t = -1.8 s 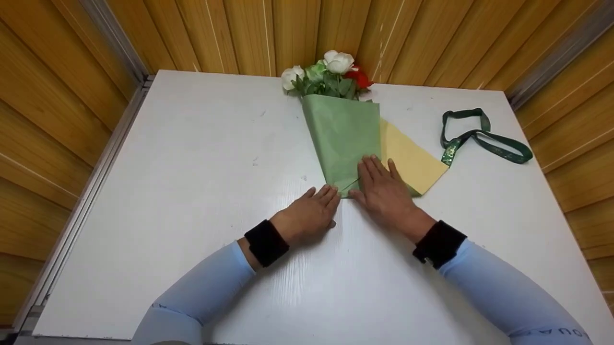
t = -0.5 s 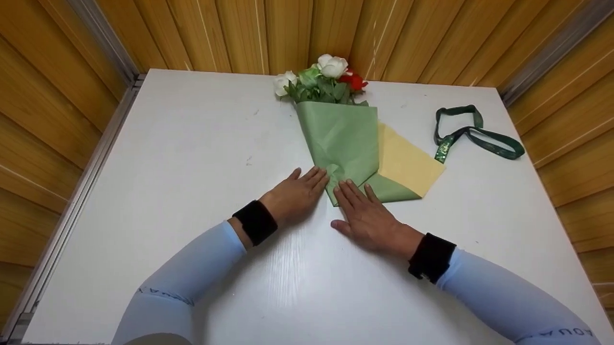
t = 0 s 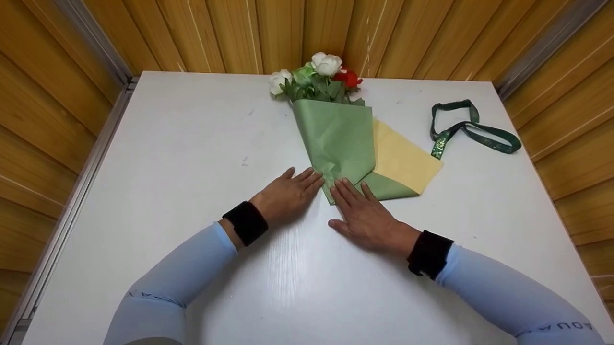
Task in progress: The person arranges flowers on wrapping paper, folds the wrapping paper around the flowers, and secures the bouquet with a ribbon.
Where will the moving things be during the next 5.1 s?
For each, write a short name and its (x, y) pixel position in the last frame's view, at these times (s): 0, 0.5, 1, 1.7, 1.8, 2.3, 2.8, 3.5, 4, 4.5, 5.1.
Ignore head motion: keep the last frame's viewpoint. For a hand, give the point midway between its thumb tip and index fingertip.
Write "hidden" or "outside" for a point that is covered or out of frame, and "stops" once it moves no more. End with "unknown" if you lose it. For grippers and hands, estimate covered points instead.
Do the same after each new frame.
bunch of white, green and red flowers: (317, 80) (314, 83) (307, 87) stops
left hand: (320, 191) (313, 182) (302, 173) (323, 186) (323, 185) (300, 154) (309, 161) (307, 154) (290, 138) (287, 136) (328, 192)

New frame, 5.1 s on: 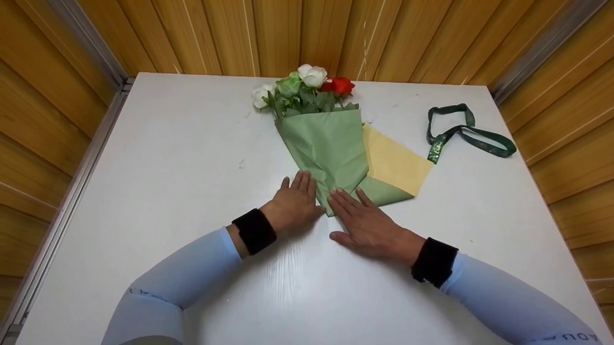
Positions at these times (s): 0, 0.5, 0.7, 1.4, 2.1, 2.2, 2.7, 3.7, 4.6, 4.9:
left hand: (325, 196) (319, 179) (308, 165) (310, 195) (292, 160) (299, 163) (301, 155) (295, 160) (278, 137) (275, 134)

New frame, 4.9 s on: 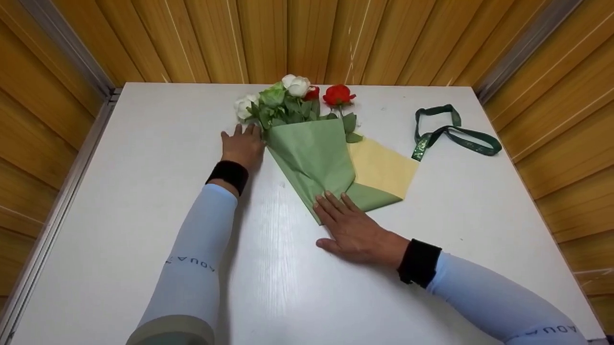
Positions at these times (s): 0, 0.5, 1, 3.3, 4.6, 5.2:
left hand: (266, 140) (296, 174) (318, 193) (329, 203) (331, 228) (330, 228)
right hand: (321, 226) (322, 217) (366, 158) (360, 155) (348, 238) (400, 213)

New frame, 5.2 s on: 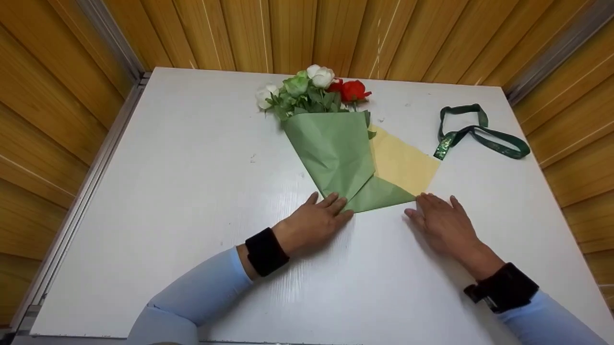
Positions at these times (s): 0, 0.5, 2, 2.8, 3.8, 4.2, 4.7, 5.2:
left hand: (346, 220) (358, 197) (346, 200) (345, 223) (359, 224) (356, 223) (358, 206) (360, 204)
right hand: (418, 210) (427, 177) (360, 213) (356, 216) (367, 227) (415, 216) (434, 179) (419, 176)

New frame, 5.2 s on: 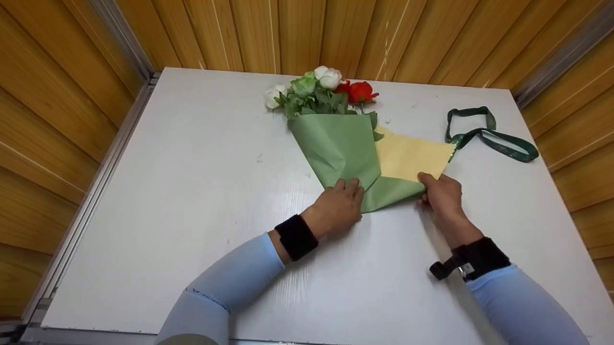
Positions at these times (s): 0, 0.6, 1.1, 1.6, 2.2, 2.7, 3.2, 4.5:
green and yellow wrapping paper: (350, 159) (349, 158) (343, 156) (334, 154) (329, 154) stops
left hand: (366, 205) (363, 194) (360, 191) (348, 180) (317, 170) (300, 157) (295, 156) (303, 163)
right hand: (425, 177) (395, 180) (375, 168) (349, 163) (334, 182) (334, 185) (354, 198) (366, 191)

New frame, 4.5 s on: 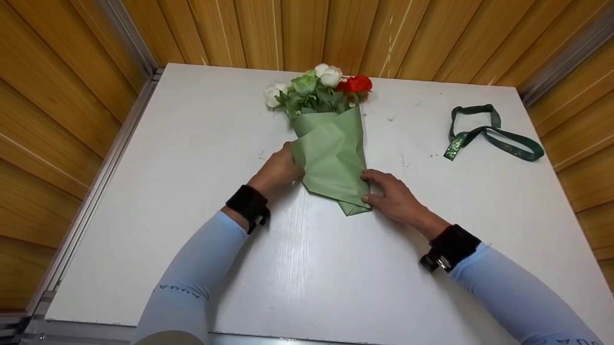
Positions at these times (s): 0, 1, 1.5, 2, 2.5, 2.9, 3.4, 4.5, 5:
bunch of white, green and red flowers: (318, 90) (311, 92) (310, 92) (310, 92) (318, 92) (332, 92) stops
left hand: (303, 161) (298, 162) (336, 177) (357, 217) (351, 215) (352, 218) (355, 222) stops
right hand: (367, 190) (366, 193) (365, 193) (369, 192) (364, 199) (362, 202) (368, 188) (364, 163) (357, 148)

